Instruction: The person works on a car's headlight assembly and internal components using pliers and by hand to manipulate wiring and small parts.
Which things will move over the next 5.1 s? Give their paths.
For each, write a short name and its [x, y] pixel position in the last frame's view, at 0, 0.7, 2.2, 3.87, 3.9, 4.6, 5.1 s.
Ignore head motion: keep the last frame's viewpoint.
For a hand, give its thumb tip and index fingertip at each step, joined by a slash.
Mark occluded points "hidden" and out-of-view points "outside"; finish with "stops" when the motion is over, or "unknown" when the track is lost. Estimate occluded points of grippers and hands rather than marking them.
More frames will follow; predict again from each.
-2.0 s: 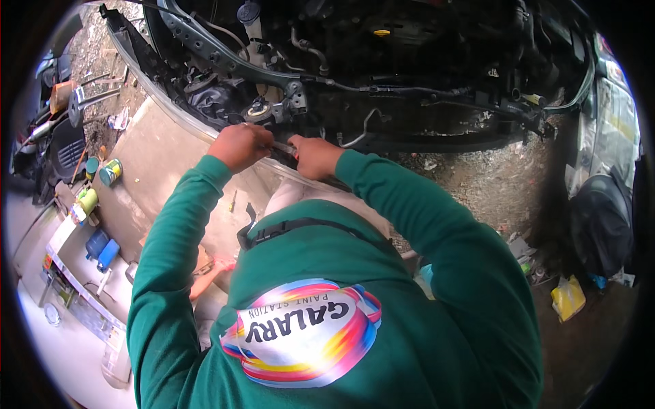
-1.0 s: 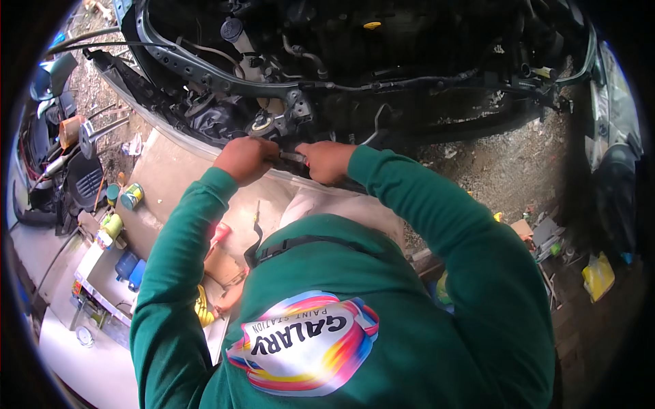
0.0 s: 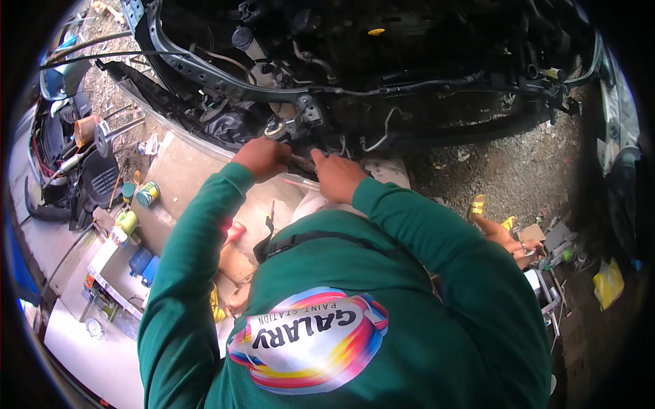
red-handled pliers: [313, 168] [313, 166] [334, 160] [309, 178] [312, 173] [348, 158] [334, 161]
left hand: [282, 170]/[281, 162] [286, 168]/[280, 158] [280, 172]/[279, 162] [265, 168]/[258, 125] [266, 167]/[258, 124] [283, 168]/[291, 158] [277, 170]/[274, 165]
right hand: [324, 177]/[320, 163] [321, 166]/[319, 147] [335, 165]/[323, 168] [322, 193]/[292, 182] [322, 190]/[292, 178] [354, 180]/[343, 144] [348, 176]/[334, 146]

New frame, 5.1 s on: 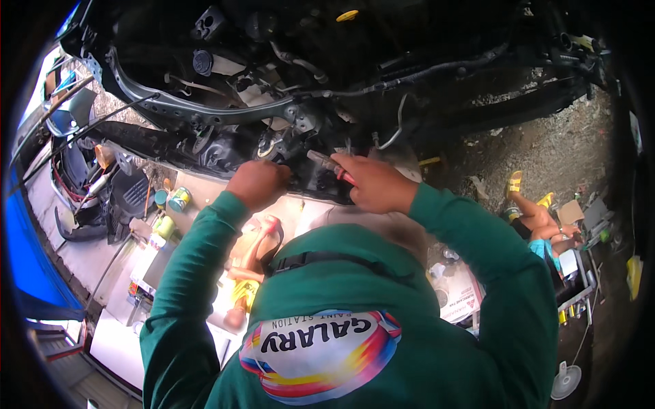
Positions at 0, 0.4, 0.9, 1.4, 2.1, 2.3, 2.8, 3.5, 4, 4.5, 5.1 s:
red-handled pliers: [339, 171] [340, 169] [337, 169] [328, 177] [325, 176] [321, 180] [319, 176] [317, 178] [316, 177] [318, 179] [312, 179]
left hand: [282, 186]/[278, 181] [280, 193]/[277, 188] [283, 197]/[276, 194] [284, 195]/[277, 193] [286, 196]/[279, 193] [286, 198]/[278, 192] [285, 196]/[277, 190] [283, 196]/[276, 189] [286, 194]/[280, 192] [291, 193]/[285, 195] [290, 191]/[284, 198]
right hand: [356, 187]/[339, 153] [359, 187]/[338, 160] [358, 186]/[335, 163] [349, 193]/[327, 175] [346, 189]/[322, 177] [342, 187]/[321, 180] [339, 177]/[331, 184] [337, 193]/[326, 183] [336, 193]/[327, 176] [336, 193]/[324, 179] [329, 200]/[318, 181]

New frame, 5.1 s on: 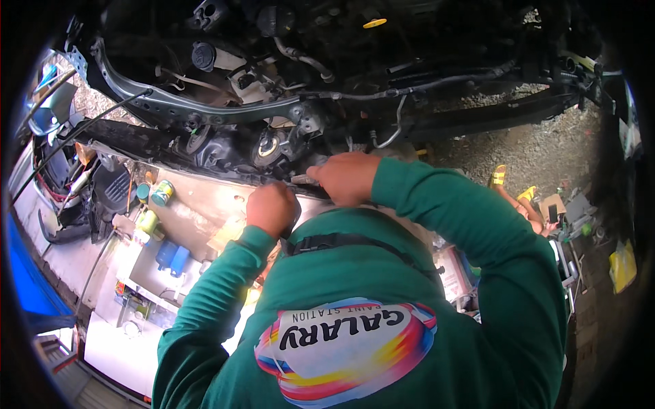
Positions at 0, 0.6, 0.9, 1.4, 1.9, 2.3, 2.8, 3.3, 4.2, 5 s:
red-handled pliers: [314, 180] [315, 180] [315, 181] [318, 180] [323, 183] [319, 182] [319, 183] [327, 184] [332, 186] [338, 173]
left hand: [289, 191]/[283, 197] [288, 189]/[280, 182] [289, 193]/[282, 184] [284, 190]/[281, 177] [287, 184]/[283, 182] [284, 184]/[279, 182] [282, 188]/[277, 181] [283, 198]/[280, 196] [286, 199]/[281, 198] [292, 185]/[291, 183]
right hand: [332, 201]/[319, 181] [336, 193]/[316, 175] [336, 188]/[315, 171] [338, 188]/[323, 176] [337, 192]/[325, 181] [339, 184]/[317, 170] [336, 193]/[323, 180] [344, 190]/[327, 178] [351, 197]/[334, 185] [357, 186]/[328, 168]

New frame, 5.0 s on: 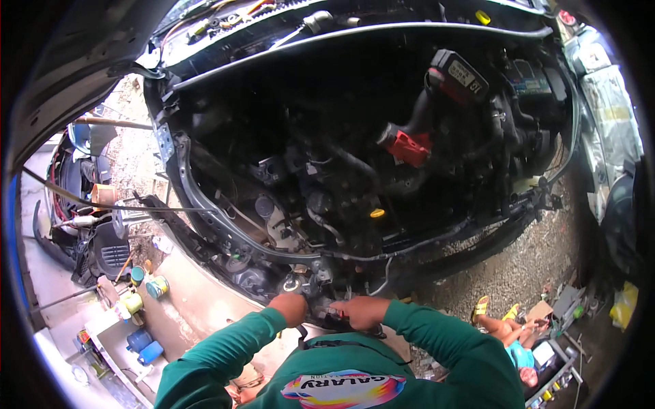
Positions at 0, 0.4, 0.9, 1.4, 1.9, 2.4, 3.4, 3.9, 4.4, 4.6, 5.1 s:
red-handled pliers: [339, 312] [342, 311] [343, 312] [351, 309] [335, 318] [337, 311] [335, 317] [334, 308] [337, 299] [349, 301] [337, 302]
left hand: [301, 317]/[299, 316] [301, 316]/[299, 313] [298, 317]/[298, 315] [296, 319]/[295, 314] [298, 316]/[296, 311] [299, 322]/[292, 304] [308, 317]/[292, 279] stops
right hand: [353, 322]/[332, 308] [355, 322]/[332, 307] [357, 325]/[337, 309] [367, 320]/[346, 302] [341, 321]/[332, 318] [330, 311]/[343, 312] [349, 325]/[339, 315] [344, 313]/[338, 305] [347, 302]/[335, 293] [364, 305]/[344, 294] [359, 307]/[334, 294]

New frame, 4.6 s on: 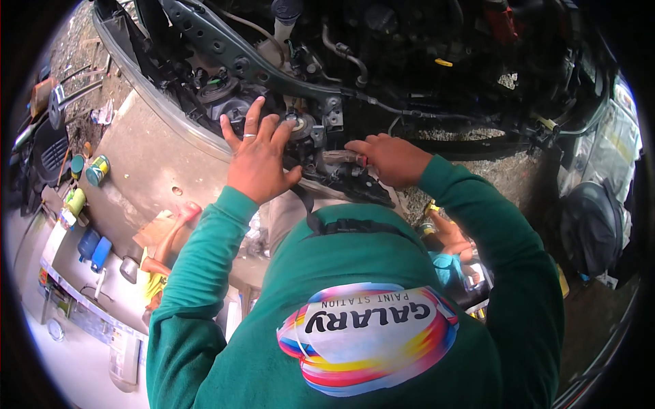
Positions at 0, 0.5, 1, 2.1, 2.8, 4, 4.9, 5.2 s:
red-handled pliers: [357, 158] [342, 157] [339, 159] [341, 123] [343, 121] [341, 158] [352, 134] [326, 124]
car headlight assembly: [231, 123] [231, 122] [232, 121] [236, 118] [247, 122] stops
right hand: [376, 166]/[352, 148] [371, 168]/[338, 147] [354, 169]/[338, 158] [347, 146]/[324, 131] [345, 148]/[331, 136] [355, 171]/[338, 153] [364, 154]/[334, 137] [335, 149]/[307, 140]

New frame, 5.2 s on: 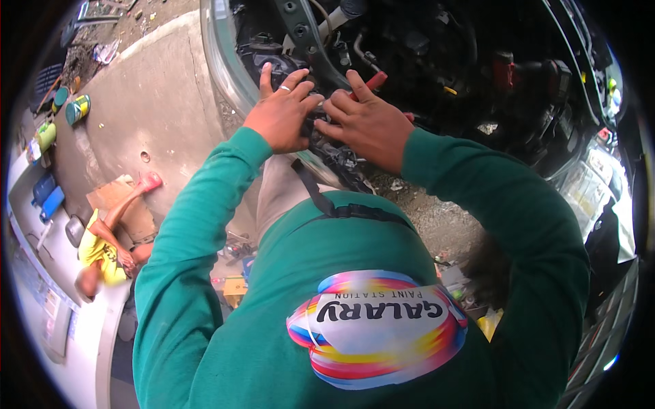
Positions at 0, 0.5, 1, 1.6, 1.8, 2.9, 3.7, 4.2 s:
red-handled pliers: [348, 107] [359, 112] [356, 129] [351, 147] [350, 151] [350, 153] [363, 157] [344, 156]
left hand: [301, 139]/[316, 98] [308, 135]/[321, 95] [307, 136]/[321, 94] [302, 137]/[318, 98] [301, 138]/[317, 98] [303, 139]/[317, 100] [313, 148]/[319, 125] [312, 140]/[308, 137]
right hand: [349, 131]/[326, 116] [356, 133]/[330, 115] [370, 140]/[347, 121] [364, 159]/[341, 134] [360, 168]/[338, 143] [355, 163]/[341, 140] [372, 170]/[354, 138] [355, 174]/[337, 145]

